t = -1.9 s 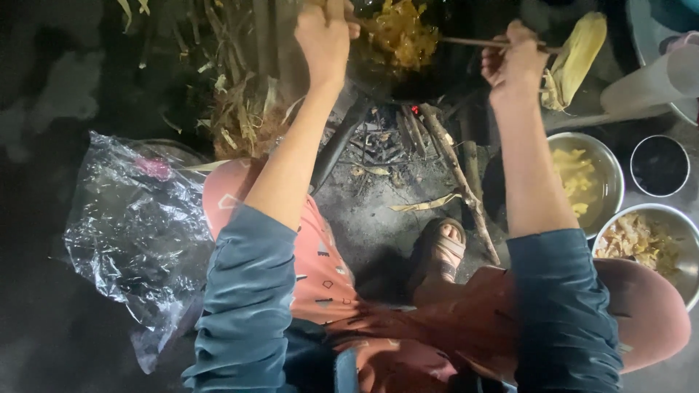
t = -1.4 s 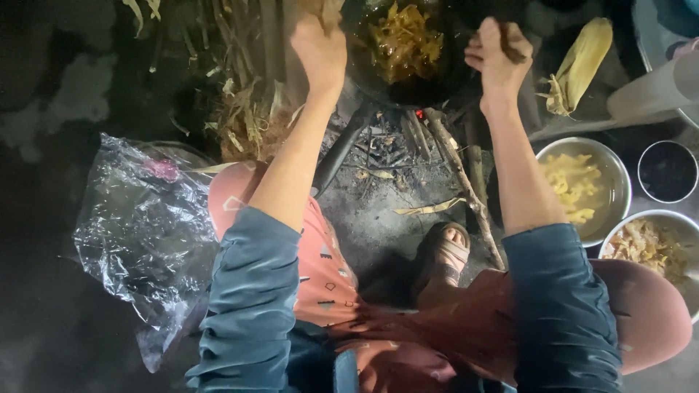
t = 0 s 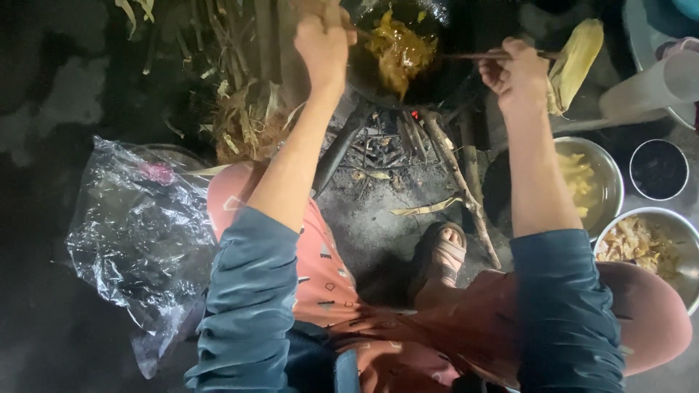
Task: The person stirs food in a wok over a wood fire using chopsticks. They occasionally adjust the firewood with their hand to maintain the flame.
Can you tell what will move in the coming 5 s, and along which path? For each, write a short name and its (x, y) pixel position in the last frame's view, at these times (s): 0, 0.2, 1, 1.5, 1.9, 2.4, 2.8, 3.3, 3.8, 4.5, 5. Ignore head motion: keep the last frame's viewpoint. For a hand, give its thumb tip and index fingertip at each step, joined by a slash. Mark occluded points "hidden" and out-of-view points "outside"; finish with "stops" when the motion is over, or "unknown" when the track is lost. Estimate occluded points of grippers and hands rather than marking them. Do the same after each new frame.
wooden chopstick: (491, 56) (510, 36) (517, 41) (509, 39) (481, 57) (477, 60) (492, 39) (478, 58) (476, 49) (499, 46) (490, 56)
wooden chopstick: (354, 29) (348, 12) (350, 11) (352, 10) (355, 23) (350, 31) (358, 7) (355, 27) (332, 19) (359, 18) (361, 34)
left hand: (333, 8)/(343, 14) (326, 5)/outside unknown
right hand: (507, 43)/(498, 48) (531, 28)/(517, 34) (534, 29)/(518, 36) (532, 22)/(518, 33) (500, 44)/(493, 48) (493, 47)/(486, 48) (531, 31)/(517, 39) (494, 45)/(487, 49) (465, 36)/(460, 44) (517, 32)/(498, 40) (506, 40)/(490, 50)

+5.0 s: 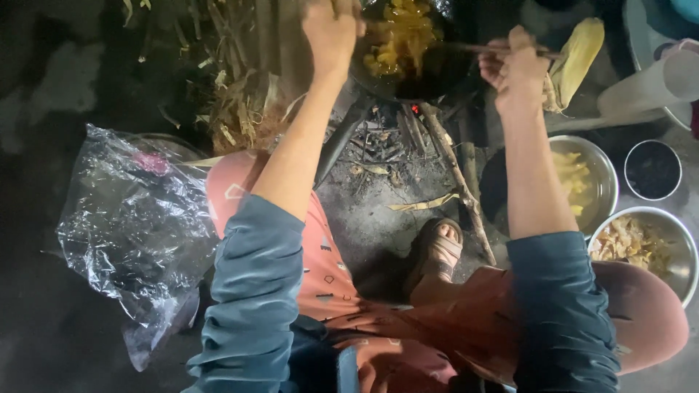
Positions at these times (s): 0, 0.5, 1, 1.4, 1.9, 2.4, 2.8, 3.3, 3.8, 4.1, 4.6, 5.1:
black wok with long handle: (410, 44) (410, 44) (401, 43) (403, 40) (403, 47) (402, 48) (404, 46) (410, 32) (410, 32) (403, 16) stops
wooden chopstick: (494, 49) (429, 48) (459, 27) (459, 30) (459, 34) (459, 38) (464, 32) (467, 46) (462, 51) (490, 30) (434, 87) (479, 47)
wooden chopstick: (365, 24) (406, 26) (457, 25) (457, 28) (457, 31) (457, 35) (461, 28) (463, 36) (463, 46) (491, 23) (438, 81) (478, 38)
golden fried food pieces: (404, 37) (395, 13) (399, 37) (402, 38) (406, 39) (397, 46) (396, 48) (396, 43) (422, 23) (411, 20) (396, 14) (401, 17)
left hand: (346, 10)/outside (409, 54)/(407, 62) (348, 126)/(343, 113) (348, 108)/(331, 73) (348, 125)/(336, 94) (338, 135)/(340, 118) (341, 138)/(344, 127) (366, 83)/(344, 83) (368, 122)/(351, 105) (357, 139)/(336, 125) (345, 134)/(333, 132) (348, 134)/(334, 132)
right hand: (510, 33)/(494, 43) (410, 47)/(406, 17) (480, 6)/outside (491, 15)/(489, 2) (487, 15)/(492, 3) (472, 12)/outside (443, 35)/(445, 34) (439, 43)/(442, 45) (440, 54)/(441, 48) (483, 18)/(482, 22) (422, 83)/(416, 73) (474, 25)/(470, 31)

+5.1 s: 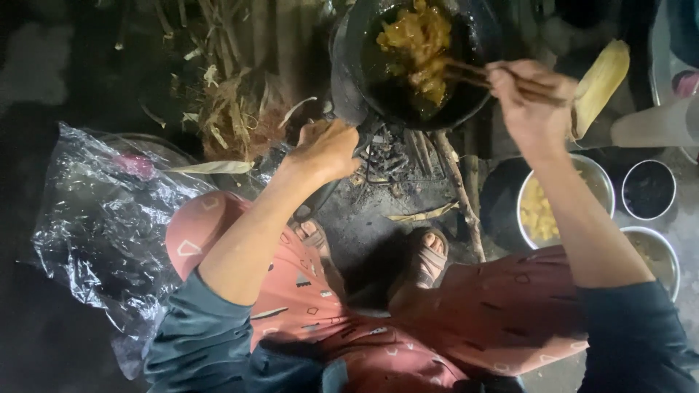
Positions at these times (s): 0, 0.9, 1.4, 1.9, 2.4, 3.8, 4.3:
wooden chopstick: (500, 87) (500, 100) (478, 88) (482, 84) (515, 69) (453, 115) (479, 38)
wooden chopstick: (500, 77) (500, 90) (481, 82) (484, 77) (517, 63) (455, 109) (481, 31)
right hand: (498, 64)/(492, 68) (486, 83)/(481, 90) (464, 75)/(458, 74) (474, 72)/(468, 77) (500, 51)/(494, 55) (435, 91)/(423, 93) (481, 25)/(473, 23)

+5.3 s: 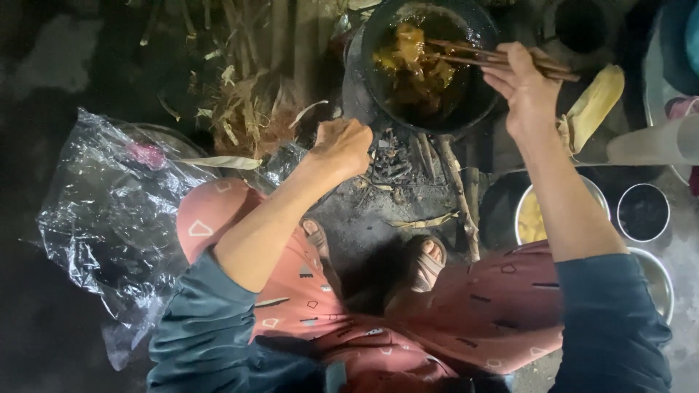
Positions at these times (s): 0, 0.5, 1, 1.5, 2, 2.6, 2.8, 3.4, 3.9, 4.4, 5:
wooden chopstick: (502, 67) (508, 76) (522, 67) (520, 62) (530, 62) (519, 74) (534, 68) (518, 82) (560, 82) (497, 86) (519, 71)
wooden chopstick: (502, 56) (508, 64) (521, 52) (519, 51) (530, 53) (519, 60) (534, 56) (518, 65) (560, 70) (497, 75) (519, 58)
left hand: (355, 157)/(351, 160) (353, 155)/(350, 160) (356, 157)/(352, 161) (352, 156)/(352, 161) (355, 156)/(354, 161) (348, 156)/(353, 161) (352, 155)/(352, 161) (357, 153)/(354, 153) (368, 164)/(356, 156) (367, 167)/(363, 152) (364, 166)/(354, 158)
right hand: (508, 45)/(501, 48) (507, 53)/(501, 75) (523, 44)/(516, 44) (561, 36)/(533, 48) (569, 38)/(539, 50) (537, 46)/(530, 52) (564, 44)/(547, 49) (516, 55)/(500, 62) (552, 59)/(554, 56) (476, 59)/(468, 65) (532, 44)/(523, 43)

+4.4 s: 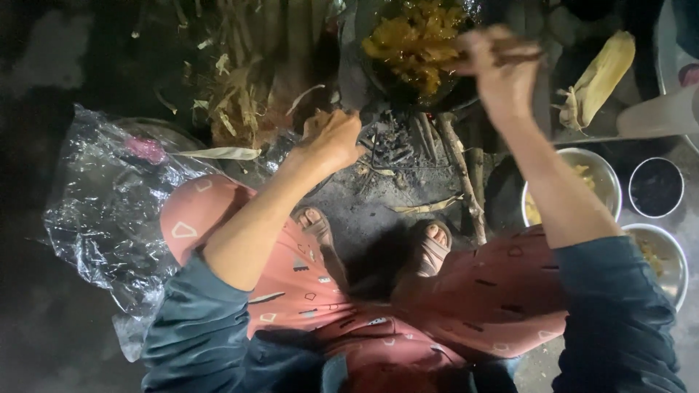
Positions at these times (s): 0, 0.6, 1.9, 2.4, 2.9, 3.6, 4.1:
wooden chopstick: (497, 62) (520, 45) (531, 61) (477, 53) (481, 65) (527, 56) (530, 45)
wooden chopstick: (497, 50) (520, 31) (531, 42) (476, 36) (483, 54) (527, 44) (530, 29)
golden fried food pieces: (418, 43) (423, 42) (428, 40) (424, 42) (428, 42) (435, 44) (427, 41)
left hand: (365, 154)/(361, 139) (363, 153)/(352, 146) (349, 141)/(354, 148) (346, 144)/(354, 137) (357, 148)/(354, 141) (348, 144)/(356, 120) (353, 143)/(350, 144)
right hand: (474, 34)/(466, 41) (534, 14)/(524, 14) (538, 26)/(526, 33) (477, 22)/(470, 25) (471, 47)/(472, 52) (543, 24)/(522, 31) (537, 7)/(528, 16)

